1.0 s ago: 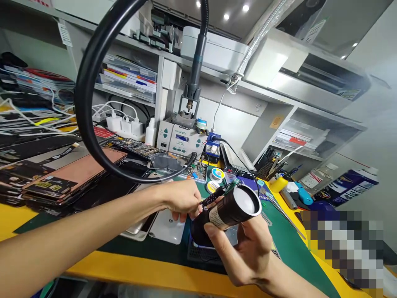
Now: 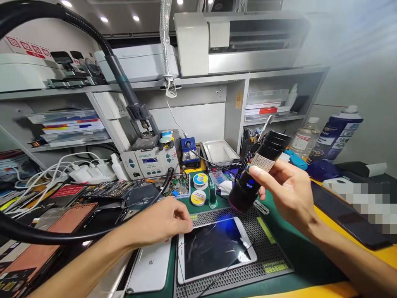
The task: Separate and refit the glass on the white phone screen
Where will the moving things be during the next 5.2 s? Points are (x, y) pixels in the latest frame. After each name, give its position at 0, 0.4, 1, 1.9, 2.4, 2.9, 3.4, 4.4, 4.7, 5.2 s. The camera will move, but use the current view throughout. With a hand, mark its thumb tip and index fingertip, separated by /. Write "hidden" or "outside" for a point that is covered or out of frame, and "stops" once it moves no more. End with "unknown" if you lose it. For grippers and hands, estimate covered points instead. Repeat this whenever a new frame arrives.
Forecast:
black UV flashlight with coiled cord: (257, 172) (257, 172) (257, 171) (266, 199) (271, 215) (272, 215) (246, 177) (222, 185) stops
left hand: (193, 229)/(191, 236) (212, 224)/(212, 229) (216, 229)/(212, 228) (212, 277)/(212, 226) (208, 223)/(206, 221) (211, 220)/(207, 224) (209, 221)/(208, 223) (207, 222)/(206, 218) (207, 222)/(208, 218) (207, 223)/(210, 216)

